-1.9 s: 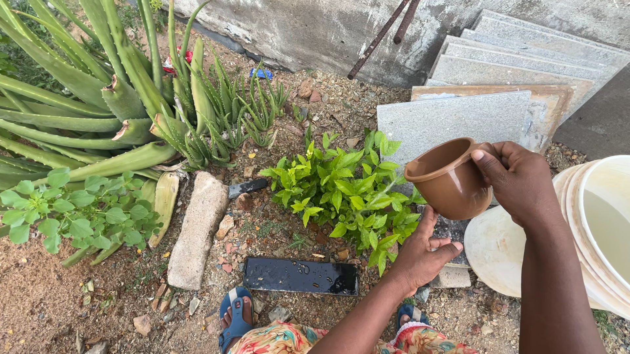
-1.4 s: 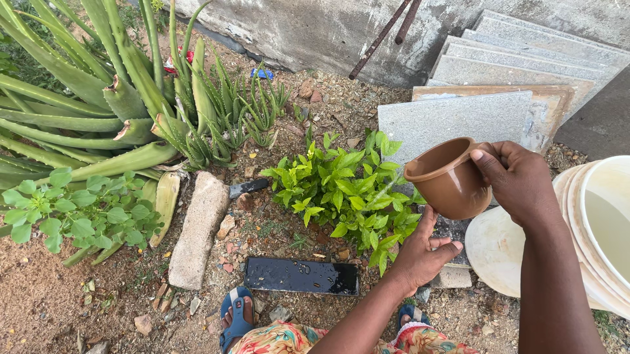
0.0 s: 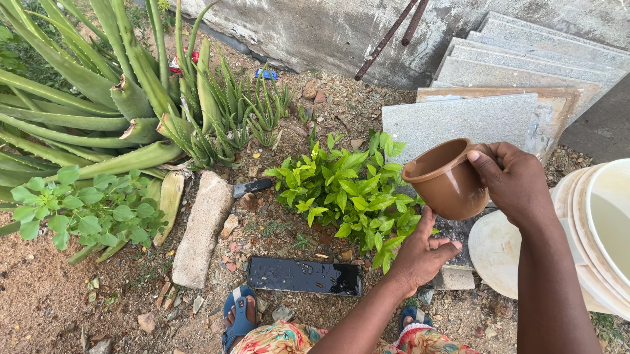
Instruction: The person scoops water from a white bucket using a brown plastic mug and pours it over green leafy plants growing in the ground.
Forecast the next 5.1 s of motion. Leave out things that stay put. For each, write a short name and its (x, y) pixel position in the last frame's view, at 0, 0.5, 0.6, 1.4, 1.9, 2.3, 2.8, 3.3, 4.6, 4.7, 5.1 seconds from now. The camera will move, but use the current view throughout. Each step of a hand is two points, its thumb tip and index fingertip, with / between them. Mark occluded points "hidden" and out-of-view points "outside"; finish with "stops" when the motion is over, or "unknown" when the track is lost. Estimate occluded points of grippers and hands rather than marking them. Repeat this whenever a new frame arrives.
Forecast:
left hand: (460, 245)/(425, 201) (460, 245)/(424, 201) (460, 245)/(424, 201) (456, 244)/(421, 201) (453, 244)/(416, 207) (449, 244)/(417, 200) (448, 242)/(419, 204) (446, 243)/(419, 206) (454, 247)/(424, 202) (454, 247)/(425, 201) (451, 243)/(421, 200)
right hand: (473, 153)/(474, 157) (472, 153)/(473, 157) (472, 153)/(472, 157) (468, 153)/(469, 158) (463, 154)/(467, 155) (458, 156)/(466, 156) (458, 154)/(467, 157) (455, 155)/(465, 160) (472, 148)/(478, 147) stops

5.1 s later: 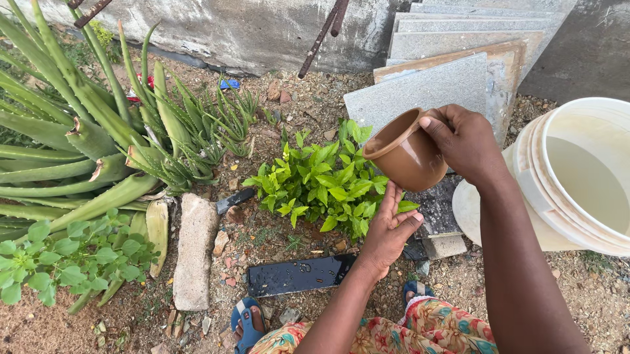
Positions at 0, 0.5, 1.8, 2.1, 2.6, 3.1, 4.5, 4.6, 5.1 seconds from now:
brown plastic mug: (406, 149) (399, 155) (400, 158) (404, 158) (458, 124) (592, 183) outside outside (549, 119)
left hand: (421, 216)/(389, 180) (419, 219)/(386, 184) (421, 221)/(389, 186) (421, 221)/(391, 186) (405, 220)/(396, 198) (367, 226)/(360, 211) (381, 247)/(370, 227) (387, 247)/(375, 227) (424, 235)/(414, 212)
right hand: (424, 122)/(429, 121) (409, 127)/(419, 124) (408, 128)/(419, 128) (411, 128)/(422, 129) (514, 94)/(506, 96) (620, 156)/outside outside outside outside/(625, 94)

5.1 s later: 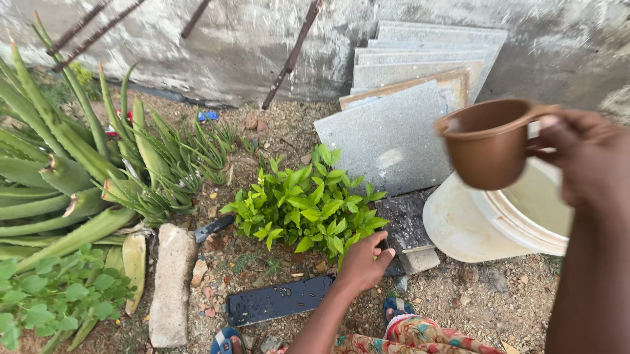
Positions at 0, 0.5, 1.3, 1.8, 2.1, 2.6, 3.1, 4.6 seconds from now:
brown plastic mug: (487, 143) (390, 175) (372, 184) stops
left hand: (391, 253)/(383, 232) (374, 236)/(364, 206) (346, 231)/(346, 206) stops
right hand: (547, 124)/(542, 121) (427, 162)/(427, 154) (392, 171)/(400, 165) (389, 172)/(396, 166) stops

